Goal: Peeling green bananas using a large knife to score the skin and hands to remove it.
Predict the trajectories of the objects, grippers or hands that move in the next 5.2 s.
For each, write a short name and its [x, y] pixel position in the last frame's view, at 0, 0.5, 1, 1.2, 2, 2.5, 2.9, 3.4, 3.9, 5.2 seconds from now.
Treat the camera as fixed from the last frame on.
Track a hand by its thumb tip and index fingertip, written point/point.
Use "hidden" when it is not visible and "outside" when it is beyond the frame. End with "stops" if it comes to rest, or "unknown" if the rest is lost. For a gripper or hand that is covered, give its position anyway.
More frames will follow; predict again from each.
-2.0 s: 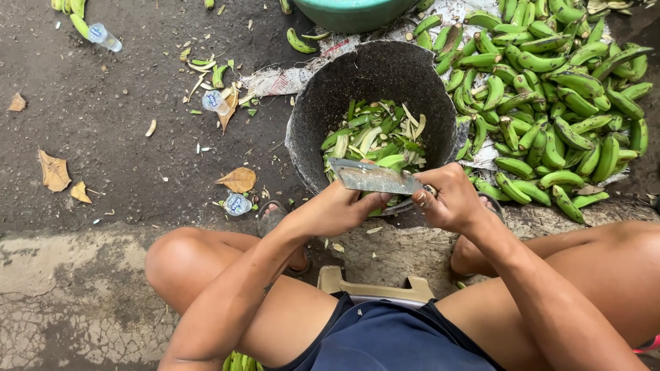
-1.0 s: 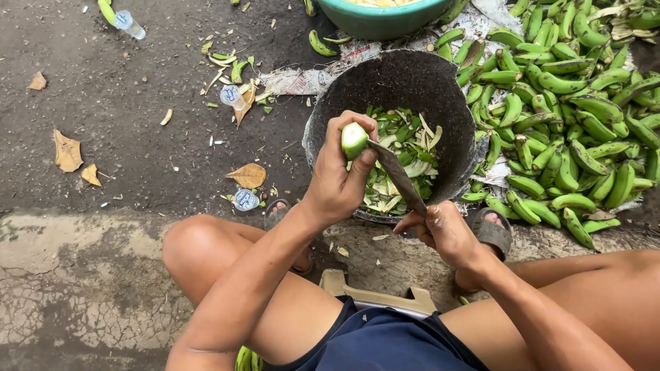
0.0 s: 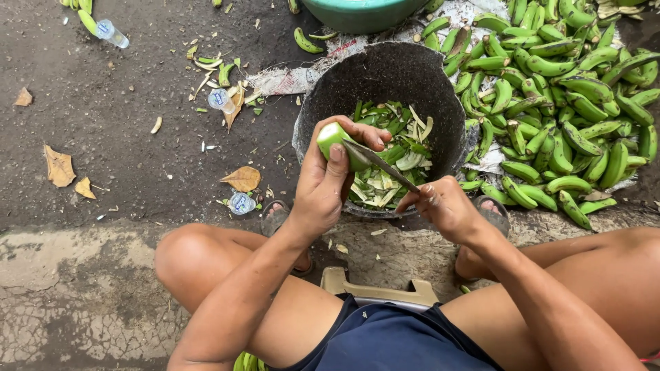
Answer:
large cleaver knife: [393, 173] [394, 162] [469, 81] [475, 81] [393, 167] [389, 176] [397, 161] [416, 140] [390, 170] [380, 160]
green banana: [340, 146] [345, 139] [408, 165] [405, 155] [333, 132] [332, 147] [336, 135] [340, 130] [331, 132] [339, 142]
left hand: [335, 143]/[358, 132] [332, 140]/[354, 118] [416, 177]/[421, 145] [421, 180]/[410, 127] [349, 135]/[346, 108] [347, 149]/[343, 129] [350, 140]/[355, 121] [363, 126]/[355, 111] [342, 135]/[346, 114] [313, 123]/[344, 120]
right hand: [425, 186]/[400, 217] [428, 174]/[394, 216] [423, 163]/[418, 160] [415, 171]/[411, 153] [427, 185]/[391, 217] [417, 192]/[392, 233] [428, 170]/[409, 206] [448, 161]/[400, 206] [423, 188]/[388, 229] [408, 177]/[398, 208]

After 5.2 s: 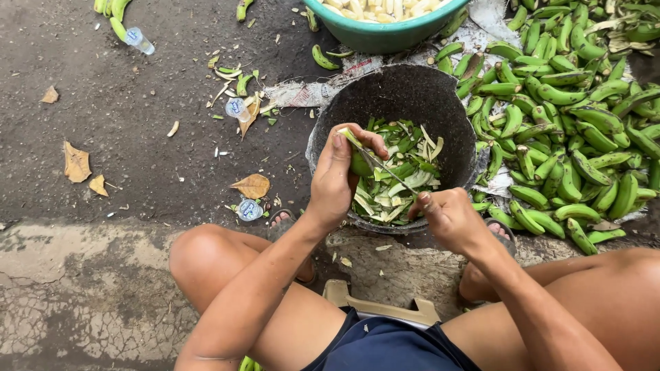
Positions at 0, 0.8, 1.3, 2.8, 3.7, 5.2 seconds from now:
large cleaver knife: [393, 176] [402, 177] [399, 174] [428, 138] [380, 197] [436, 151]
green banana: [357, 157] [354, 154] [356, 164] [399, 163] [380, 164] [400, 193]
left hand: [334, 137]/[363, 136] [379, 161]/[378, 135] [372, 174]/[373, 134] [397, 159]/[402, 154] [358, 145]/[385, 155] [401, 168]/[408, 181]
right hand: [420, 194]/[407, 224] [430, 187]/[409, 222] [430, 184]/[408, 224] [395, 190]/[398, 187] [406, 212]/[440, 218] [475, 175]/[421, 245]

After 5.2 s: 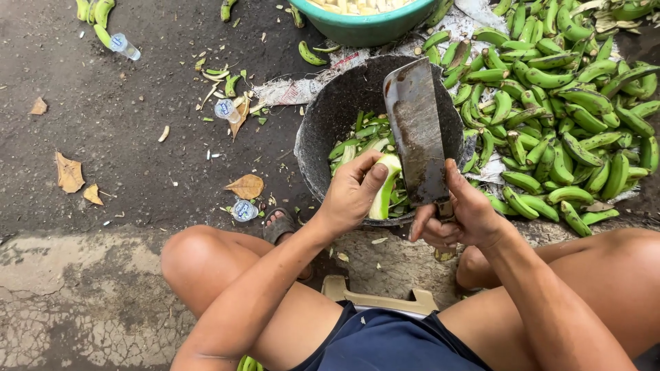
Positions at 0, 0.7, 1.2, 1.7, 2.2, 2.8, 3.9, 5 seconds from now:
large cleaver knife: [419, 142] [411, 148] [414, 139] [409, 141] [406, 143] [423, 126] [403, 158] [405, 128]
green banana: [384, 185] [382, 187] [394, 176] [394, 184] [393, 180] [351, 159] stops
left hand: [383, 161]/[392, 173] [393, 159]/[395, 175] [401, 166]/[402, 172] [390, 159]/[402, 173] [395, 169]/[398, 175] [355, 132]/[354, 140] [352, 137]/[364, 141] [367, 149]/[373, 155]
right hand: [458, 164]/[408, 236] [447, 171]/[398, 239] [409, 168]/[414, 205] [401, 173]/[418, 205] [400, 169]/[411, 208] [419, 165]/[430, 194] [429, 197]/[439, 183] [399, 173]/[408, 192]

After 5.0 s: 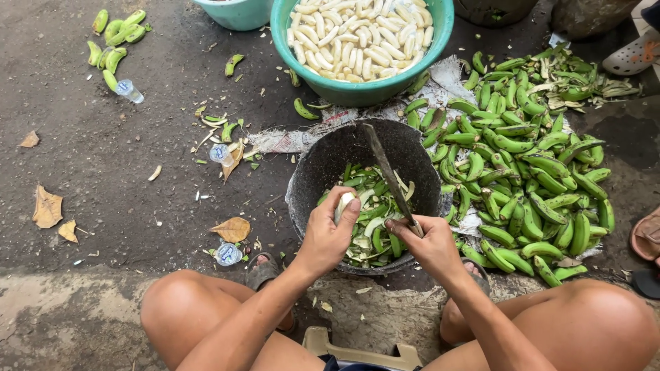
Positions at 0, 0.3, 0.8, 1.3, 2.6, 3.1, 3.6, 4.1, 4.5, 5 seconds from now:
large cleaver knife: [391, 183] [391, 184] [381, 198] [360, 220] [362, 214] [367, 214] [368, 215] [381, 200] [373, 220] [376, 207]
green banana: [345, 208] [343, 202] [341, 195] [313, 187] [321, 181] [332, 194] [330, 197] [339, 193] [336, 186] [338, 214]
left hand: [357, 201]/[362, 207] [351, 195]/[356, 204] [338, 187]/[354, 176] [320, 190]/[329, 175] [317, 174]/[334, 169] [325, 172]/[344, 164] [327, 191]/[346, 180] [334, 178]/[349, 161] [326, 179]/[347, 168] [337, 190]/[355, 176]
right hand: [385, 224]/[393, 242] [388, 229]/[396, 248] [410, 227]/[381, 246] [388, 250]/[373, 265] [388, 238]/[377, 262] [397, 238]/[389, 262] [395, 237]/[386, 264] [409, 225]/[394, 266] [399, 243]/[429, 262] [403, 235]/[428, 259]

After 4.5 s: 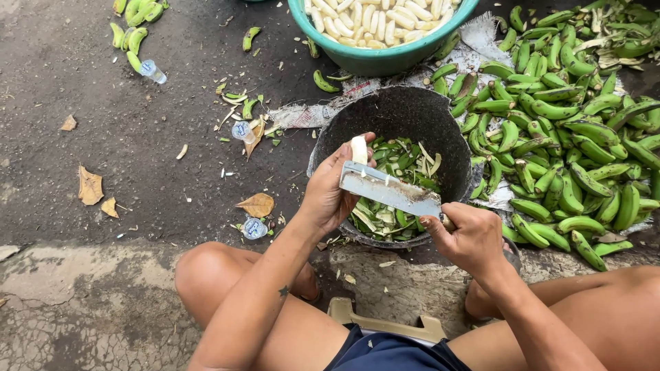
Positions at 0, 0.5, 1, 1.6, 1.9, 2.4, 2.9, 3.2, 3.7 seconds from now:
large cleaver knife: [397, 193] [401, 179] [428, 156] [459, 139] [538, 121] [511, 172] [504, 134] [496, 176] [556, 144]
green banana: [359, 157] [361, 186] [361, 185] [379, 45] hidden hidden hidden hidden hidden
left hand: [349, 150]/[370, 138] [360, 161]/[379, 146] [352, 159]/[382, 164] [345, 106]/[362, 103] [385, 226]/[379, 198] [375, 235]/[370, 203] [352, 220]/[344, 191] [355, 212]/[353, 209] [350, 205]/[363, 207]
right hand: [425, 215]/[457, 235] [430, 208]/[456, 232] [458, 189]/[436, 217] [484, 176]/[450, 207] [495, 166]/[482, 185] [482, 199]/[488, 208] [480, 159]/[483, 163] [484, 205]/[482, 211] [518, 156]/[517, 165]

